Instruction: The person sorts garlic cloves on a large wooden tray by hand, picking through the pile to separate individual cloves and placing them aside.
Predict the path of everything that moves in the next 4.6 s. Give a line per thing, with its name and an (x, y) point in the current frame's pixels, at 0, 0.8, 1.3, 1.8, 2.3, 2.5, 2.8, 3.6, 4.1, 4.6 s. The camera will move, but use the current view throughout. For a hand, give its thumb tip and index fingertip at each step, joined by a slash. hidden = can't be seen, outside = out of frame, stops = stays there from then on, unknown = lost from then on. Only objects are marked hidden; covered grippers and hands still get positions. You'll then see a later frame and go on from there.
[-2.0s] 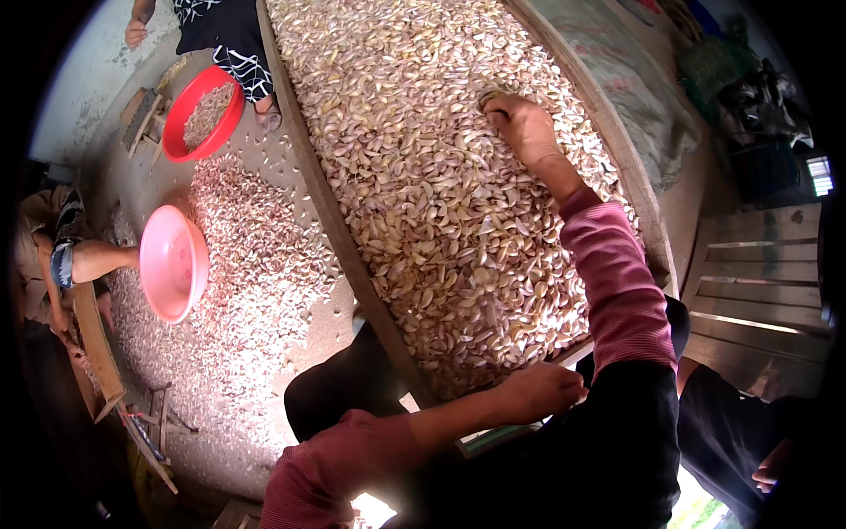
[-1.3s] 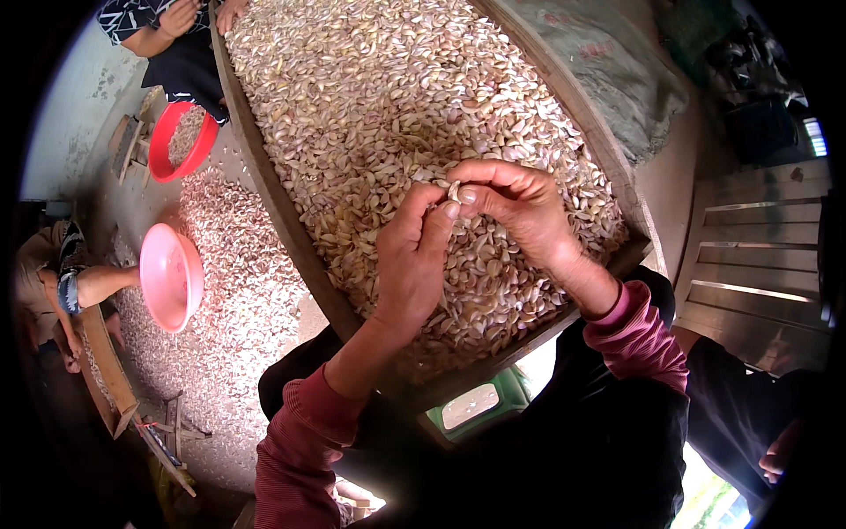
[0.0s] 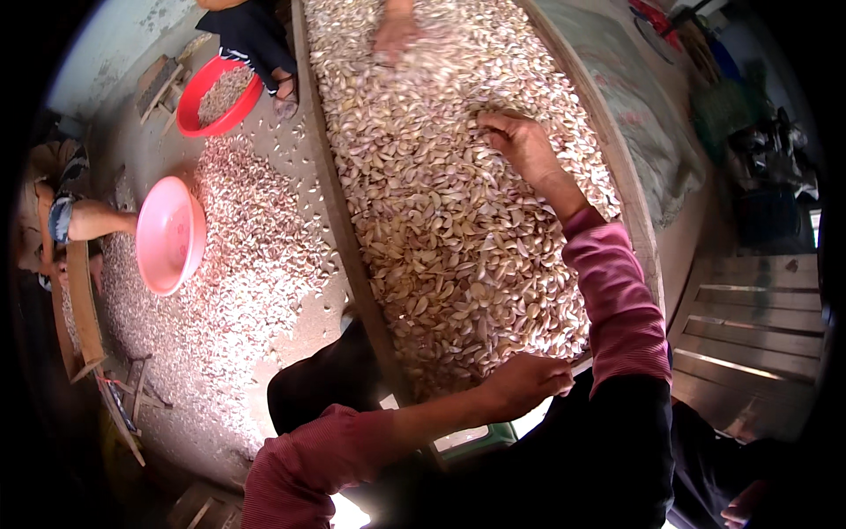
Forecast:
left hand: (568, 378)/(563, 384) (565, 395)/(562, 395) (548, 397)/(544, 394) (544, 422)/(538, 423) (544, 416)/(538, 415) (543, 416)/(536, 414) (540, 415)/(537, 408) (540, 411)/(536, 406) (542, 408)/(544, 397) (544, 411)/(537, 413)
right hand: (490, 133)/(484, 119) (433, 160)/(416, 139) (438, 150)/(433, 116) (492, 290)/(476, 264) (488, 88)/(493, 75) (477, 89)/(483, 77) (480, 84)/(487, 76) (398, 143)/(400, 117) (464, 92)/(464, 85) (397, 211)/(382, 179)

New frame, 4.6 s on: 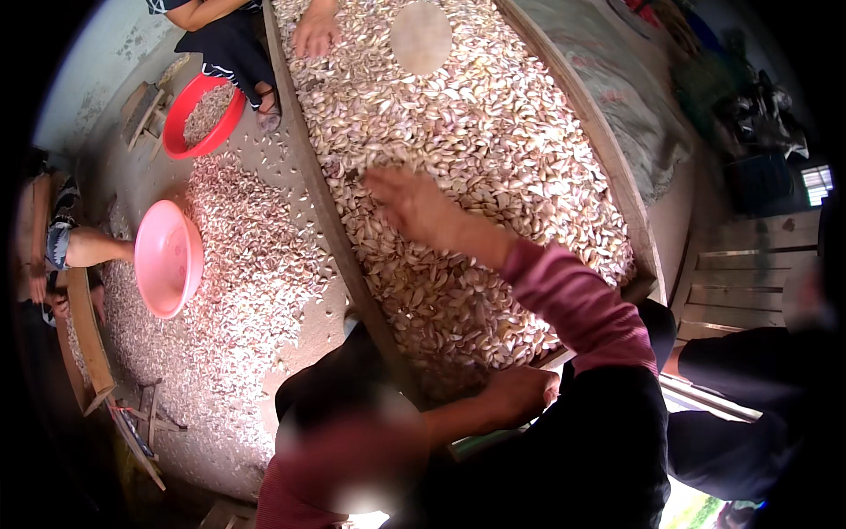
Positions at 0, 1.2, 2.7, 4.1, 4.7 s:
garlic clove: hidden hidden hidden (452, 263) (525, 262)
left hand: (551, 392)/(545, 395) (555, 409)/(550, 411) (538, 407)/(538, 409) (524, 424)/(520, 425) (513, 354)/(513, 370)
right hand: (385, 209)/(368, 180) (425, 175)/(415, 159) (432, 178)/(421, 176) (465, 278)/(460, 264) (522, 266)/(519, 257)

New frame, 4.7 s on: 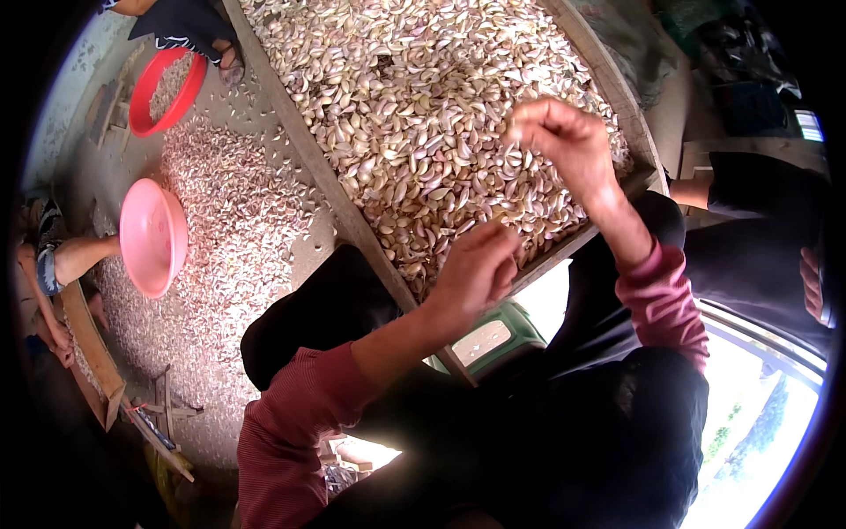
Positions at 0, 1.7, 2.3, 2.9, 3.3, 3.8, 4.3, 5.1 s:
left hand: (516, 241)/(519, 260) (485, 259)/(508, 295) (535, 352)/(509, 375) (544, 350)/(516, 367) (541, 364)/(514, 378) (539, 369)/(513, 379) (544, 365)/(523, 370) (542, 370)/(527, 371)
right hand: (511, 137)/(507, 128) (495, 304)/(493, 284) (451, 184)/(460, 111) (433, 222)/(426, 205) (463, 269)/(437, 249) (438, 117)/(436, 57) (366, 155)/(369, 100) (366, 119)/(399, 52)

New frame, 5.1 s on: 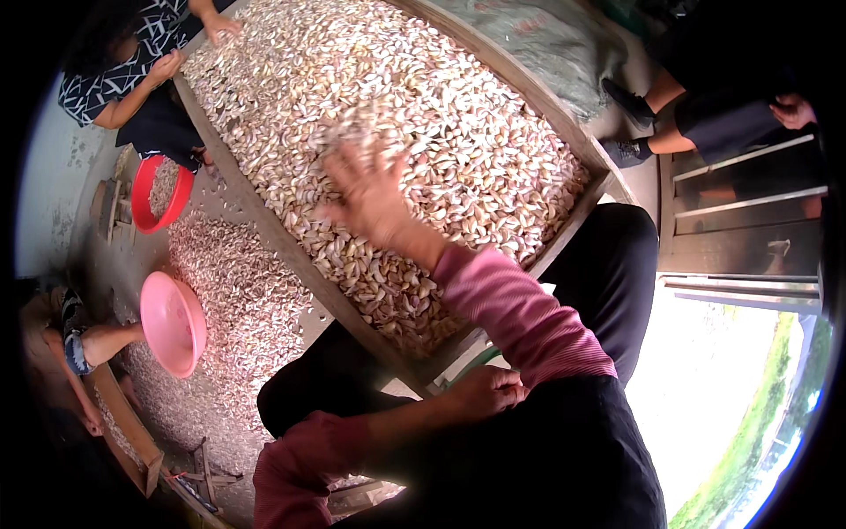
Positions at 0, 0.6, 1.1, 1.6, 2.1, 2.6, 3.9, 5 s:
left hand: (527, 396)/(515, 399) (524, 390)/(504, 402) (526, 375)/(507, 391) (529, 375)/(505, 392) (527, 374)/(510, 388) (529, 373)/(509, 386) (530, 378)/(512, 389) (536, 387)/(513, 394)
right hand: (317, 211)/(330, 144) (487, 166)/(476, 153) (495, 169)/(489, 148) (501, 244)/(509, 190) (426, 214)/(424, 206) (372, 212)/(367, 205) (386, 320)/(369, 312) (527, 241)/(523, 173)

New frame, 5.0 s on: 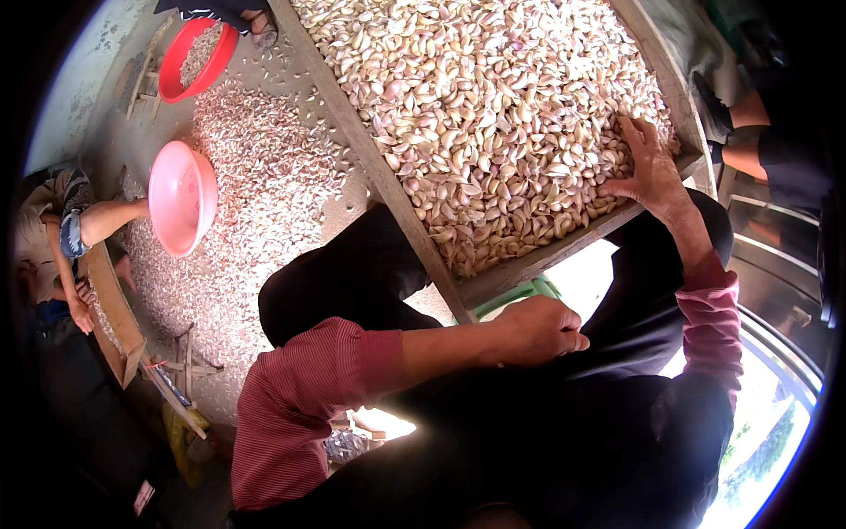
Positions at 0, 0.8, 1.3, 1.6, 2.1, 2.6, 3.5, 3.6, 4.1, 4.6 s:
right hand: (608, 186)/(625, 116) (569, 138)/(553, 92) (540, 232)/(545, 233) (491, 76)/(478, 73) (491, 299)/(478, 282) (459, 132)/(437, 123) (596, 161)/(600, 124) (570, 175)/(568, 130) (594, 95)/(632, 86) (465, 231)/(454, 193)

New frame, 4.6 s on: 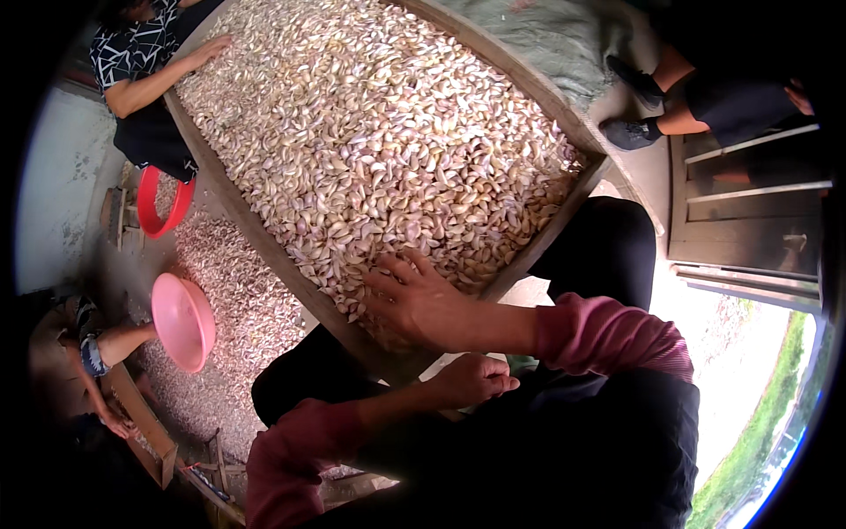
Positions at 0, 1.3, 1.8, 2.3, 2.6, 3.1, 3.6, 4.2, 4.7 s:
garlic clove: hidden hidden hidden hidden (389, 191) (397, 190) (408, 189) hidden hidden
left hand: (517, 382)/(490, 391) (503, 330)/(501, 330) (521, 332)/(510, 342) (507, 302)/(499, 317) (501, 299)/(494, 314) (507, 320)/(496, 329) (395, 192)/(428, 215) (446, 233)/(450, 251) (514, 312)/(513, 325)
right hand: (387, 323)/(368, 296) (388, 254)/(370, 213) (427, 258)/(420, 250) (407, 165)/(410, 156) (396, 191)/(407, 188) (361, 213)/(363, 215) (418, 187)/(408, 182) (386, 105)/(405, 68) (434, 239)/(418, 226)

